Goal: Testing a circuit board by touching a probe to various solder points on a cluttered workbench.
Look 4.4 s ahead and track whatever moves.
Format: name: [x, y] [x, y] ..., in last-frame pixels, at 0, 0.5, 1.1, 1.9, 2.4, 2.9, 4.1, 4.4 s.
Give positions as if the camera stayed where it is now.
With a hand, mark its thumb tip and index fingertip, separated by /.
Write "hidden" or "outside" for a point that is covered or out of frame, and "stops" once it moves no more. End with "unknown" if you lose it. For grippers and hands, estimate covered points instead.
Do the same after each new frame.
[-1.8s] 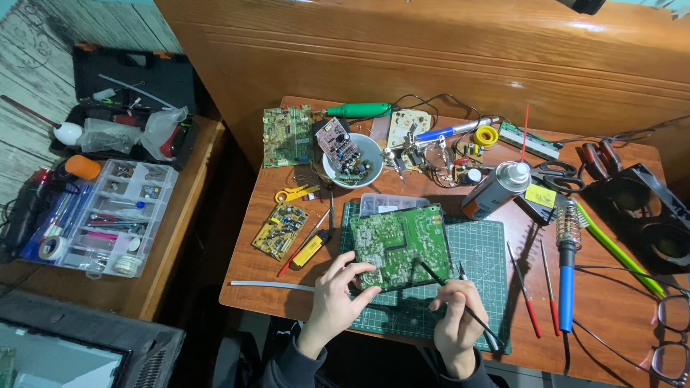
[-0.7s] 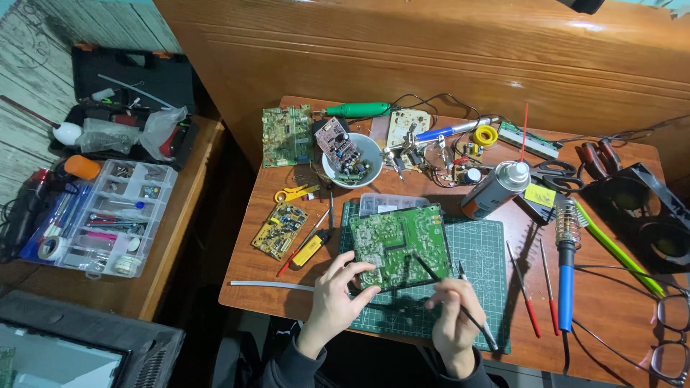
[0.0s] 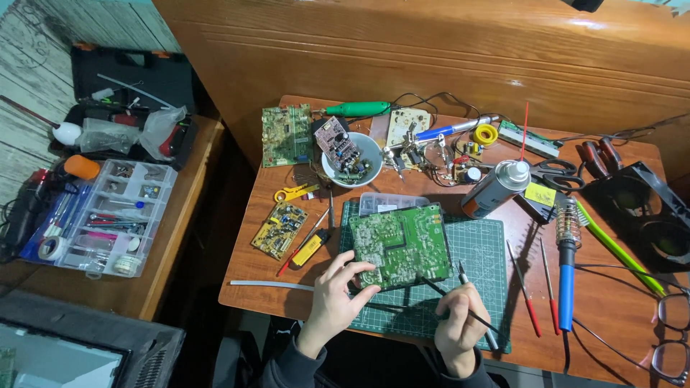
thin black brush-like probe: [464, 308] [458, 301] [454, 302] [454, 302] [454, 303] [449, 299] [435, 293] [445, 305]
right hand: [465, 297]/[441, 311] [457, 290]/[435, 288] [451, 291]/[429, 289] [452, 294]/[432, 291] [454, 293]/[430, 290] [447, 287]/[427, 283] [429, 288]/[423, 278] [443, 293]/[426, 297]

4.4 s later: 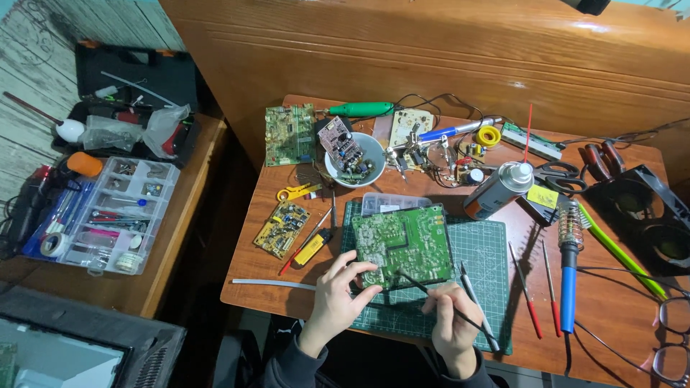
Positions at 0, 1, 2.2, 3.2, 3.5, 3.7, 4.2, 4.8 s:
thin black brush-like probe: [447, 306] [435, 300] [454, 301] [479, 309] [479, 313] [474, 305] [469, 302] [479, 306]
right hand: [445, 294]/[428, 297] [426, 290]/[414, 285] [452, 290]/[430, 287] [479, 294]/[448, 307] [481, 299]/[453, 312] [477, 296]/[452, 298] [473, 293]/[446, 301] [486, 299]/[456, 302]

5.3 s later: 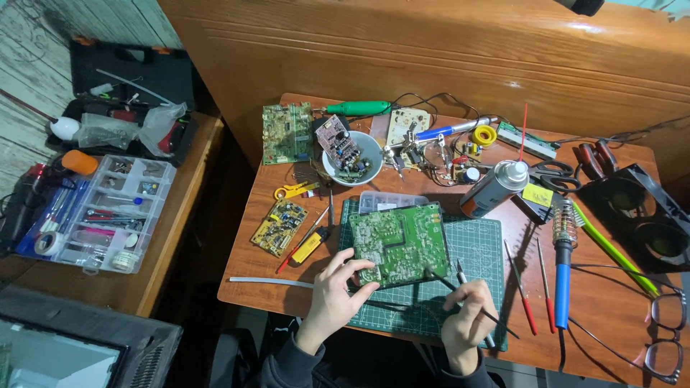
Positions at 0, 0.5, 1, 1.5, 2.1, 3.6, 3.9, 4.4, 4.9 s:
large green circuit board: [399, 245] [399, 245] [398, 245] [399, 245] [400, 247] [402, 228] [401, 231] [398, 236] [392, 238]
thin black brush-like probe: [472, 304] [462, 301] [463, 304] [474, 310] [480, 310] [458, 289] [454, 286] stops
left hand: [376, 284]/[371, 268] [375, 284]/[372, 268] [375, 284]/[371, 268] [371, 278]/[369, 254] [367, 265]/[364, 240] [379, 268]/[351, 235] [382, 271]/[356, 233] [365, 266]/[364, 234] [377, 279]/[365, 237]
right hand: [480, 294]/[451, 302] [468, 291]/[440, 299] [468, 290]/[439, 304] [474, 292]/[448, 296] [488, 304]/[464, 286] [427, 281]/[443, 293] [428, 279]/[442, 294] [430, 284]/[447, 296] [433, 275]/[441, 293]

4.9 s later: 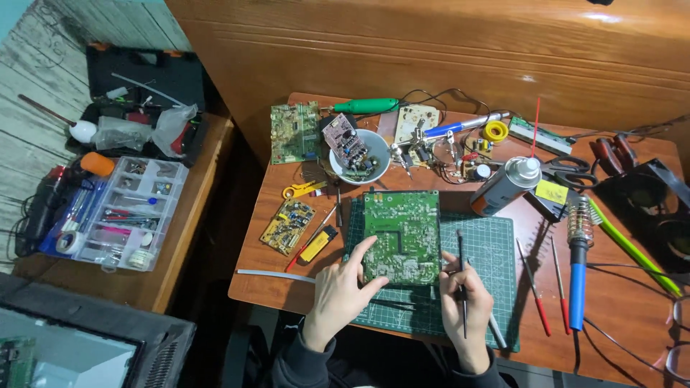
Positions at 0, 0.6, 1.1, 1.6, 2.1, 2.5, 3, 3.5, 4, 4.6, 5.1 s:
thin black brush-like probe: [463, 283] [473, 289] [484, 301] [487, 306] [478, 302] [487, 308] [470, 297] [474, 303] [469, 298] stops
left hand: [385, 279]/[373, 236] [386, 278]/[371, 235] [401, 286]/[389, 245] [397, 286]/[388, 243] [399, 285]/[387, 251] [399, 287]/[386, 252] [396, 286]/[382, 250] [394, 285]/[382, 250] [393, 279]/[380, 248] [386, 283]/[383, 252] [386, 284]/[382, 256]
right hand: [443, 275]/[451, 294] [463, 277]/[453, 264] [474, 290]/[463, 279] [482, 297]/[462, 296] [473, 292]/[453, 293] [481, 296]/[458, 306] [459, 290]/[445, 283] [469, 293]/[448, 290] [461, 286]/[445, 280] [461, 291]/[443, 288] [464, 287]/[443, 294]

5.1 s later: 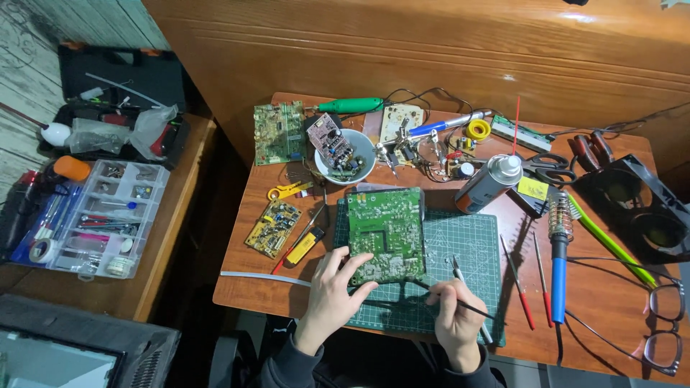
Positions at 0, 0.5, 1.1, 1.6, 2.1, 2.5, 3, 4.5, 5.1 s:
thin black brush-like probe: [452, 299] [451, 298] [459, 301] [461, 298] [463, 300] [456, 295] [464, 300] stops
right hand: [450, 285]/[430, 293] [438, 287]/[424, 284] [447, 287]/[432, 290] [452, 283]/[434, 289] [451, 284]/[435, 288] [453, 283]/[436, 288] [459, 289]/[439, 301] [461, 285]/[441, 283] [457, 284]/[438, 285]

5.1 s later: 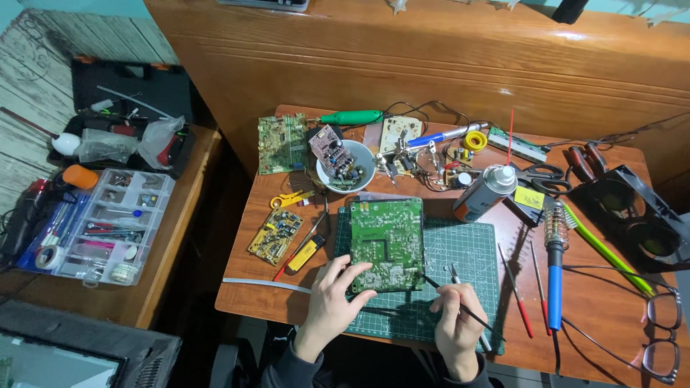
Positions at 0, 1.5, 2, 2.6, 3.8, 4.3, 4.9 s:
thin black brush-like probe: [465, 308] [453, 309] [451, 309] [450, 310] [447, 309] [451, 311] [451, 314]
right hand: [454, 291]/[436, 292] [439, 290]/[423, 297] [442, 298]/[423, 309] [446, 304]/[420, 306] [435, 294]/[422, 305] [443, 298]/[425, 310] [444, 293]/[425, 312]

